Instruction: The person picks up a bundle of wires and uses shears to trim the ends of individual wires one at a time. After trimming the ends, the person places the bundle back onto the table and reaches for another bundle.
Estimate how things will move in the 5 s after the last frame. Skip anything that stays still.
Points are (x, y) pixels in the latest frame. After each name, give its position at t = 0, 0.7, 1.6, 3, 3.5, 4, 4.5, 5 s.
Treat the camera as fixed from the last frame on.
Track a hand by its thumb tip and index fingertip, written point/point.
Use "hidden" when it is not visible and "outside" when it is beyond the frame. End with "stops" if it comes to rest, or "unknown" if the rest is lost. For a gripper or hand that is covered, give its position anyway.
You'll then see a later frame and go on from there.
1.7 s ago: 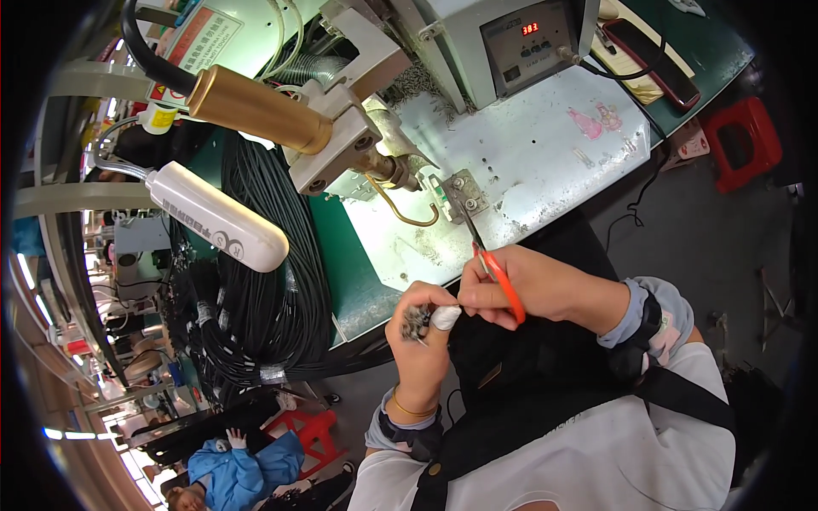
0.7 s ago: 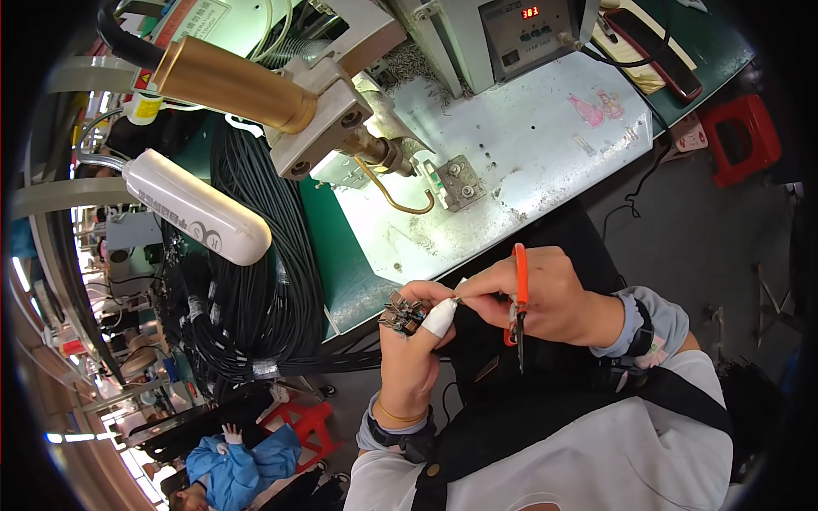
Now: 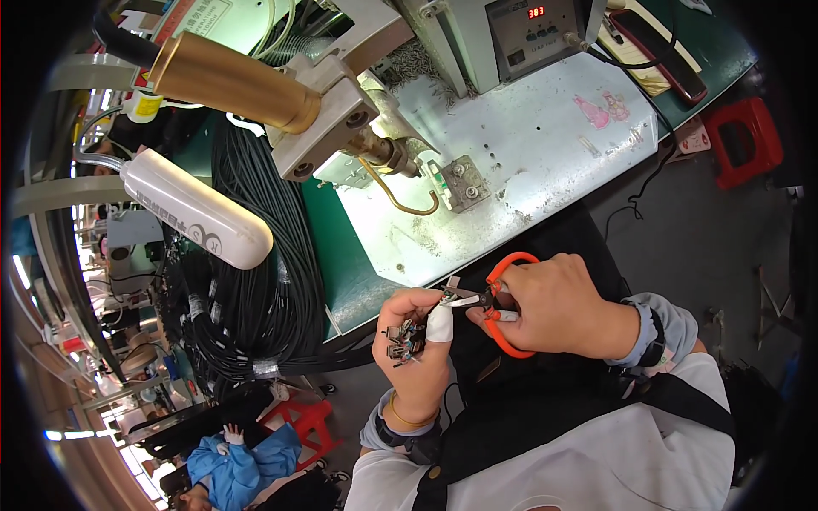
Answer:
orange-handled shears: (496, 301) (494, 288) (459, 166) (521, 236) (484, 304) (491, 250) (491, 290) (497, 327)
bundle of black wires with metal connectors: (408, 339) (400, 296) (386, 216) (398, 329) (435, 329) (425, 329) (400, 324) (395, 322)
left hand: (446, 309)/(430, 298) (442, 280)/(439, 272) (416, 205)/(412, 195) (442, 296)/(448, 273) (475, 316)/(467, 284) (460, 310)/(452, 291) (448, 322)/(439, 312) (446, 323)/(437, 302)
right hand: (481, 319)/(519, 301) (484, 301)/(517, 289) (442, 185)/(458, 190) (509, 229)/(503, 217) (478, 297)/(468, 286) (473, 280)/(485, 285) (464, 296)/(476, 316) (482, 311)/(457, 297)

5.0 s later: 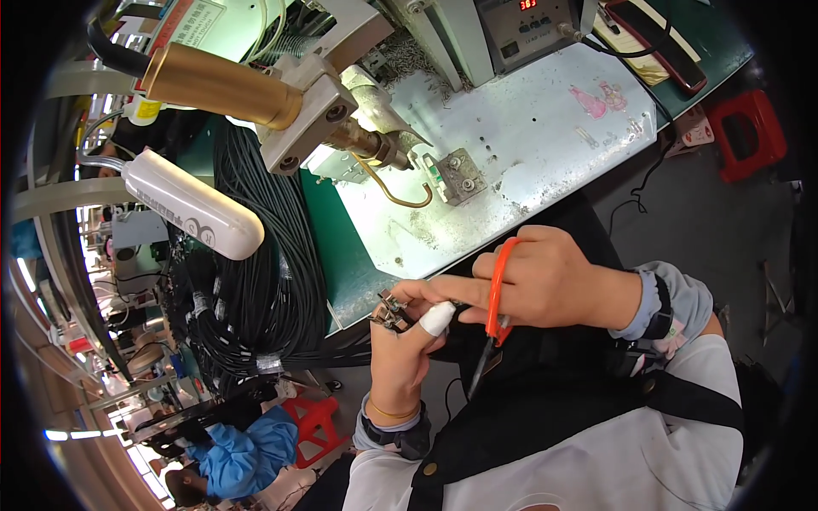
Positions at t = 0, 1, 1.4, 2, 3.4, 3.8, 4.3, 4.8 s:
orange-handled shears: (495, 319) (523, 296) (534, 285) (489, 296) (455, 166) (456, 166) (497, 209) (510, 242)
bundle of black wires with metal connectors: (394, 314) (404, 320) (405, 314) (404, 334) hidden hidden (373, 278) (425, 345)
left hand: (444, 316)/(435, 295) (452, 301)/(439, 284) (451, 296)/(442, 284) (443, 301)/(426, 290) (411, 203)/(411, 194) (410, 202)/(409, 195) (420, 272)/(424, 245) (431, 294)/(425, 266)
right hand: (480, 303)/(454, 289) (487, 298)/(477, 285) (482, 296)/(483, 283) (478, 311)/(503, 293) (439, 179)/(465, 177) (441, 179)/(459, 177) (459, 228)/(464, 233) (459, 264)/(458, 273)

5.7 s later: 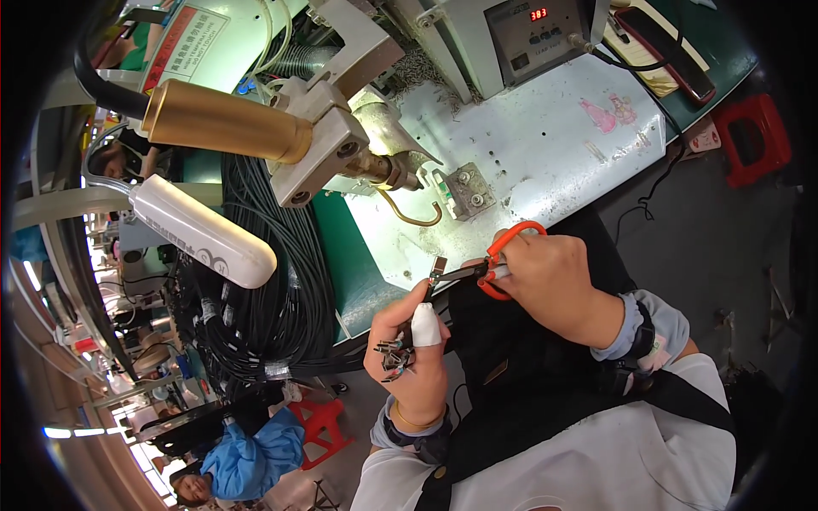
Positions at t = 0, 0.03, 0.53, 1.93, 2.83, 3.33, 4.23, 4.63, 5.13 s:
orange-handled shears: (495, 264) (494, 266) (526, 260) (511, 321) (517, 288) (504, 303) (504, 281) (468, 170) (468, 176)
bundle of black wires with metal connectors: (397, 354) (397, 354) (396, 332) (417, 319) (433, 347) (401, 340) (392, 260) (387, 225) (384, 233)
left hand: (421, 309)/(415, 289) (420, 309)/(414, 288) (426, 299)/(432, 275) (454, 324)/(446, 297) (459, 308)/(446, 299) (445, 315)/(429, 300) (434, 254)/(428, 241) (423, 208)/(422, 203) (423, 219)/(419, 204)
right hand: (487, 275)/(505, 253) (487, 274)/(505, 254) (475, 262)/(465, 251) (482, 299)/(463, 294) (481, 300)/(485, 292) (484, 322)/(503, 299) (483, 290)/(506, 294) (451, 188)/(466, 193) (447, 195)/(468, 200)

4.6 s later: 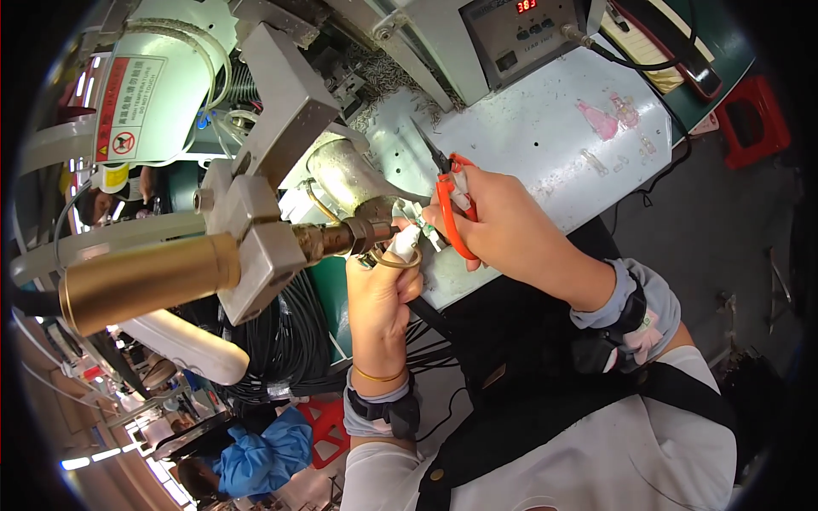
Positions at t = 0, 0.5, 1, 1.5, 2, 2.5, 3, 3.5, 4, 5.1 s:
orange-handled shears: (451, 192) (451, 196) (467, 206) (473, 312) (486, 293) (496, 359) (512, 328) (499, 329) (484, 329) (455, 201)
bundle of black wires with metal connectors: (368, 255) (366, 265) (363, 274) (436, 346) (406, 364) (400, 352) (416, 362) (393, 364) (397, 370) (376, 291)
left hand: (405, 234)/(404, 227) (405, 249)/(401, 227) (407, 262)/(412, 245) (466, 327)/(465, 319) (449, 340)/(433, 330) (450, 340)/(437, 326) (452, 332)/(437, 321) (442, 343)/(431, 326) (438, 340)/(424, 328) (408, 251)/(406, 229)
right hand: (433, 214)/(450, 216) (429, 221)/(453, 223) (444, 229)/(459, 227) (459, 317)/(469, 304) (462, 329)/(477, 334) (486, 341)/(452, 335) (481, 328)/(472, 322) (484, 344)/(506, 324) (479, 341)/(503, 322) (438, 219)/(454, 217)

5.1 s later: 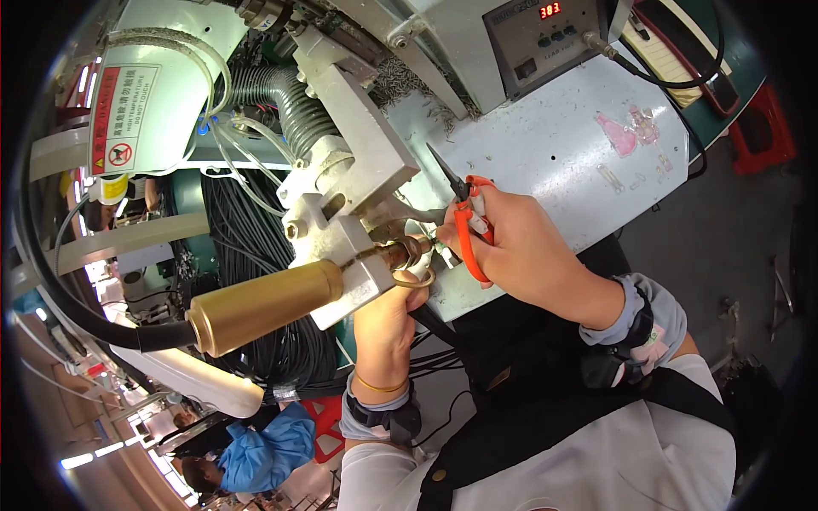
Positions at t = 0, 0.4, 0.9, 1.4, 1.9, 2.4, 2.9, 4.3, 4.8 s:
orange-handled shears: (468, 213) (469, 213) (487, 358) (500, 314) (493, 381) (504, 362) (498, 344) (460, 209) (464, 216)
bundle of black wires with metal connectors: (387, 304) (380, 276) (444, 361) (419, 385) (413, 370) (425, 390) (403, 388) hidden hidden
left hand: (419, 264)/(417, 241) (421, 264)/(416, 241) (466, 345)/(470, 326) (455, 357)/(442, 346) (460, 353)/(449, 339) (456, 352)/(440, 343) (440, 356)/(423, 346) (414, 258)/(415, 241) (418, 264)/(419, 247)
right hand: (451, 233)/(467, 230) (454, 237)/(467, 233) (483, 336)/(485, 326) (478, 357)/(478, 353) (493, 352)/(476, 344) (482, 350)/(472, 341) (483, 364)/(505, 338) (445, 230)/(468, 228) (447, 236)/(466, 231)

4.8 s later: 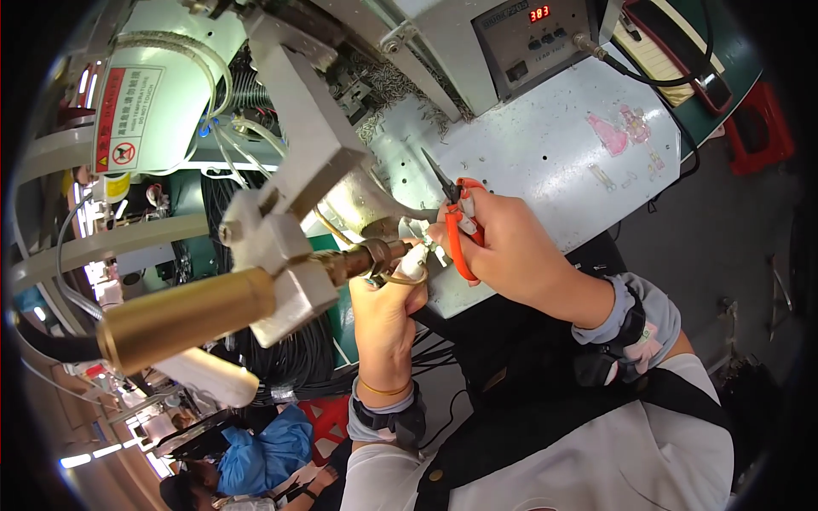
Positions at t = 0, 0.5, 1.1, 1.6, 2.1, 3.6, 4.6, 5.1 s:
orange-handled shears: (458, 215) (470, 351) (495, 370) (505, 377) (513, 341) (459, 208) (498, 276) (504, 314)
bundle of black wires with metal connectors: hidden (441, 363) (396, 368) (403, 373) (407, 378) hidden (389, 340) (426, 367)
left hand: (412, 261)/(414, 246) (467, 341)/(468, 319) (445, 357)/(432, 337) (451, 358)/(442, 340) (451, 347)/(437, 332) (409, 251)/(412, 238) (435, 309)/(434, 291) (475, 349)/(463, 324)
right hand: (440, 233)/(459, 229) (461, 341)/(471, 328) (471, 352)/(463, 341) (482, 350)/(471, 340) (476, 338)/(473, 333) (445, 228)/(459, 227) (466, 292)/(475, 289) (469, 333)/(472, 324)

